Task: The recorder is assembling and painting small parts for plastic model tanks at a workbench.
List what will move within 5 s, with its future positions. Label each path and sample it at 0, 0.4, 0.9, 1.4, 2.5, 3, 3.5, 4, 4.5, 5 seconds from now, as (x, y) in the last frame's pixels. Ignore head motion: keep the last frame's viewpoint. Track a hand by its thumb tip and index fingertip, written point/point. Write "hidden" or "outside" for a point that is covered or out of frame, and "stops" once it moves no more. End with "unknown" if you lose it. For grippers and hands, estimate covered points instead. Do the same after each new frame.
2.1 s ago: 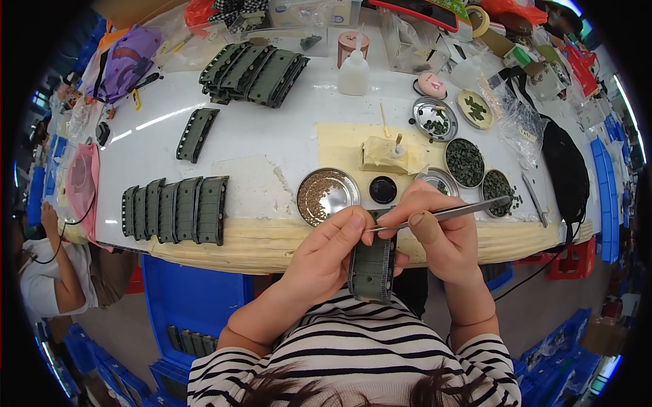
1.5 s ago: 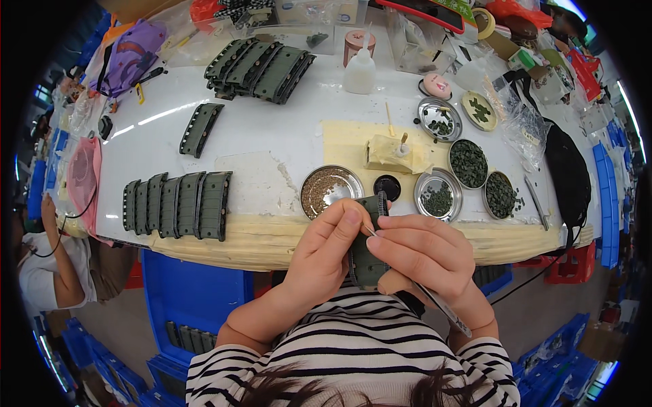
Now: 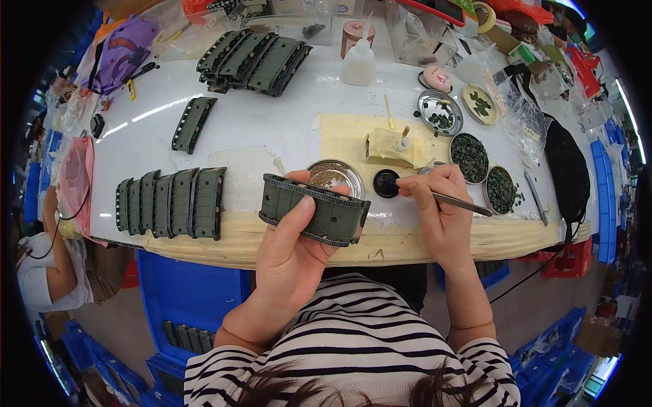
green model tank hull: (314, 210) (314, 208) (321, 208) (321, 209) (323, 211) (328, 215) (330, 216) (330, 216) (329, 219) (318, 190)
metal tweezers: (446, 199) (449, 200) (451, 235) (448, 233) (442, 250) (441, 269) (439, 273) (436, 278) (436, 282) (444, 287)
left hand: (304, 203)/(304, 172) (311, 205)/(305, 172) (315, 202)/(319, 175) (316, 203)/(321, 176) (322, 206)/(317, 176) (321, 209)/(325, 175) (322, 212)/(325, 177) (322, 212)/(325, 177) (321, 215)/(323, 179) (266, 172)/(321, 149)
right hand: (409, 186)/(405, 183) (420, 184)/(408, 184) (404, 231)/(392, 220) (401, 229)/(388, 218) (394, 236)/(387, 225) (389, 267)/(388, 240) (395, 256)/(388, 240) (396, 258)/(389, 245) (398, 262)/(389, 248) (389, 304)/(393, 250)

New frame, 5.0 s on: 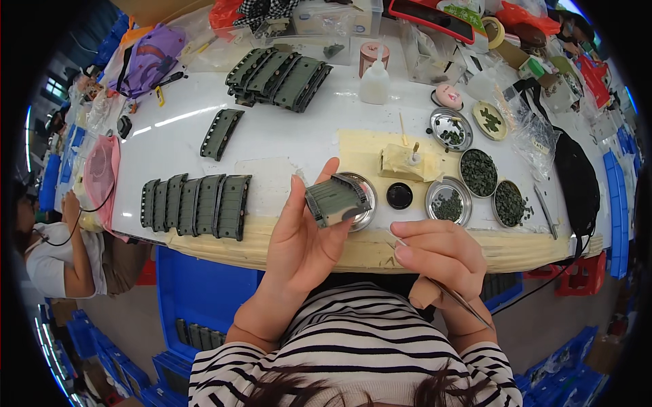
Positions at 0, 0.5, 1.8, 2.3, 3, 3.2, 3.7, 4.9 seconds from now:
green model tank hull: (336, 199) (342, 196) (343, 210) (341, 209) (288, 196) (284, 200) (284, 200) (365, 228)
metal tweezers: (444, 287) (435, 294) (437, 274) (435, 271) (428, 228) (395, 219) (383, 215) (438, 224)
left hand: (289, 180)/(340, 162) (300, 178)/(355, 176) (328, 216)/(326, 153) (330, 216)/(321, 154) (280, 198)/(266, 151) (279, 194)/(280, 168) (279, 194)/(275, 166) (346, 200)/(363, 227)
right hand: (394, 302)/(398, 251) (383, 310)/(385, 247) (395, 263)/(396, 235) (404, 251)/(395, 231) (382, 225)/(381, 216) (360, 220)/(362, 213) (351, 215)/(354, 208) (400, 221)/(384, 213)

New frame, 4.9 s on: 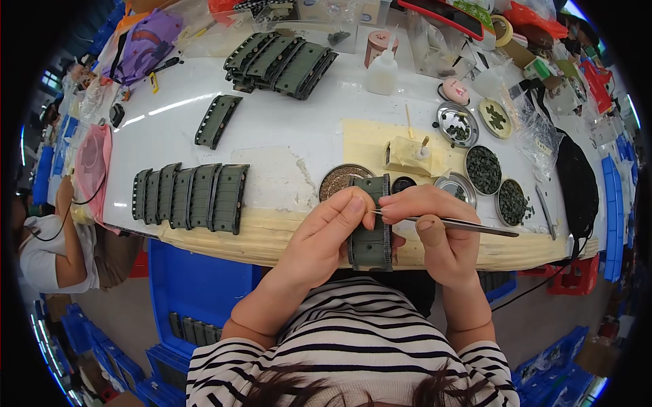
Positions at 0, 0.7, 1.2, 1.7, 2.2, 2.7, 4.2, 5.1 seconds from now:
green model tank hull: (371, 224) (372, 223) (341, 197) (328, 204) (329, 200) (337, 200) (350, 190) (351, 172)
metal tweezers: (448, 223) (446, 229) (485, 207) (462, 205) (465, 211) (449, 251) (470, 290) (461, 281)
left hand: (351, 194)/(368, 222) (353, 193)/(369, 221) (347, 208)/(330, 152) (328, 202)/(325, 169) (318, 192)/(322, 164) (327, 191)/(328, 165) (289, 164)/(347, 158) (291, 156)/(358, 167)
right hand: (410, 219)/(392, 210) (402, 221)/(388, 215) (459, 186)/(442, 185) (432, 190)/(421, 190) (433, 200)/(425, 195) (407, 245)/(393, 236) (444, 315)/(423, 267) (415, 295)/(424, 255)

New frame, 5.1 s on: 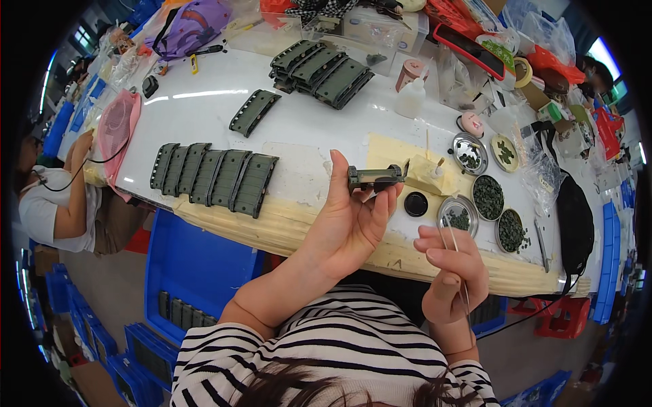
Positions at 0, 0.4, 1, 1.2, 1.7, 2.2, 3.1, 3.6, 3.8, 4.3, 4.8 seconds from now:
green model tank hull: (375, 178) (402, 243) (394, 269) (393, 263) (389, 245) (391, 241) (394, 251) (389, 252) (390, 252) (392, 251) (397, 255)
metal tweezers: (461, 280) (461, 268) (500, 223) (490, 221) (493, 221) (500, 219) (479, 282) (425, 293) (416, 296) (465, 284) (455, 281)
left hand: (324, 154)/(381, 174) (343, 220)/(370, 176) (390, 282)/(410, 244) (392, 274)/(409, 237) (393, 256)/(399, 225) (391, 256)/(397, 226) (391, 267)/(399, 233) (387, 261)/(397, 234) (385, 260)/(398, 230) (392, 264)/(397, 230) (396, 271)/(402, 239)
right hand: (420, 288)/(431, 255) (397, 275)/(452, 255) (505, 207)/(507, 197) (488, 205)/(491, 199) (492, 203)/(498, 198) (495, 200)/(497, 192) (437, 250)/(448, 240) (428, 260)/(430, 247) (422, 265)/(421, 251) (436, 253)/(442, 244) (427, 243)/(435, 233)

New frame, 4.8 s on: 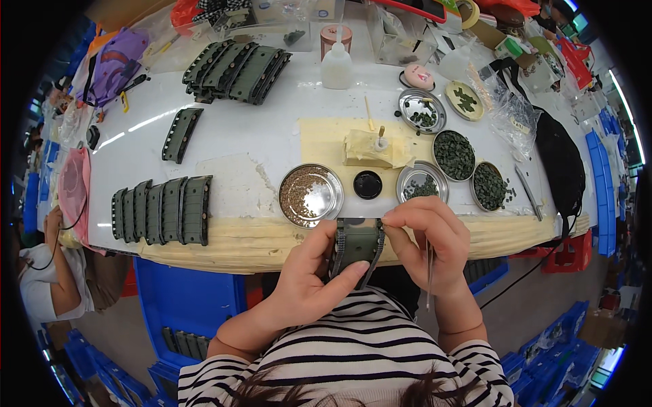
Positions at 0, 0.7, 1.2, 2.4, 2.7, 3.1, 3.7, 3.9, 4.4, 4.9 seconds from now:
green model tank hull: (357, 248) (356, 247) (357, 249) (339, 243) (340, 242) (339, 241) (341, 242) (341, 242) (360, 247) (356, 258)
metal tweezers: (429, 267) (434, 276) (421, 288) (492, 202) (485, 197) (502, 200) (512, 221) (485, 234) (451, 248) (414, 286)
tiny green plastic part: hidden hidden hidden hidden hidden hidden (477, 187) (436, 206) (390, 227) (366, 232)
left hand: (360, 267)/(358, 230) (357, 263)/(356, 226) (357, 266)/(358, 233) (348, 254)/(348, 216) (349, 253)/(348, 218) (348, 252)/(346, 216) (349, 253)/(349, 216) (350, 251)/(346, 211) (367, 263)/(362, 228) (362, 265)/(364, 234)
right hand: (387, 228)/(392, 217) (390, 237)/(389, 224) (391, 242)/(393, 224) (486, 186)/(493, 184) (486, 184)/(492, 181) (502, 181)/(508, 183) (483, 193)/(484, 182) (442, 206)/(443, 193) (391, 237)/(394, 223) (374, 244)/(381, 227)

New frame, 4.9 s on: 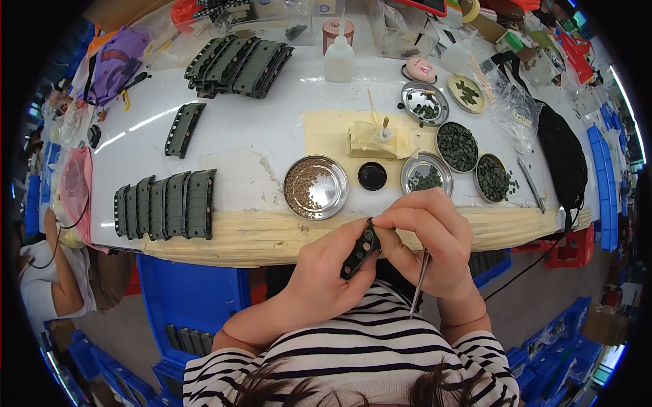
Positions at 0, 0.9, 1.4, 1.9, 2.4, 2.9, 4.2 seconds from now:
green model tank hull: (362, 249) (368, 245) (367, 249) (357, 238) (356, 246) (353, 246) (338, 233)
metal tweezers: (421, 277) (423, 286) (422, 289) (471, 276) (462, 275) (464, 271) (470, 202)
wooden-handled glue needle: (385, 123) (385, 123) (385, 123) (385, 123) (385, 123) (385, 123) (376, 188)
left hand: (368, 257)/(369, 225) (368, 263)/(372, 214) (370, 264)/(372, 218) (356, 253)/(356, 217) (316, 221)/(368, 226) (315, 227)/(369, 227) (311, 185)/(353, 202)
right hand: (380, 234)/(387, 217) (386, 238)/(390, 222) (387, 244)/(387, 224) (447, 245)/(417, 211) (428, 243)/(408, 215) (430, 235)/(410, 211) (409, 170)/(393, 167)

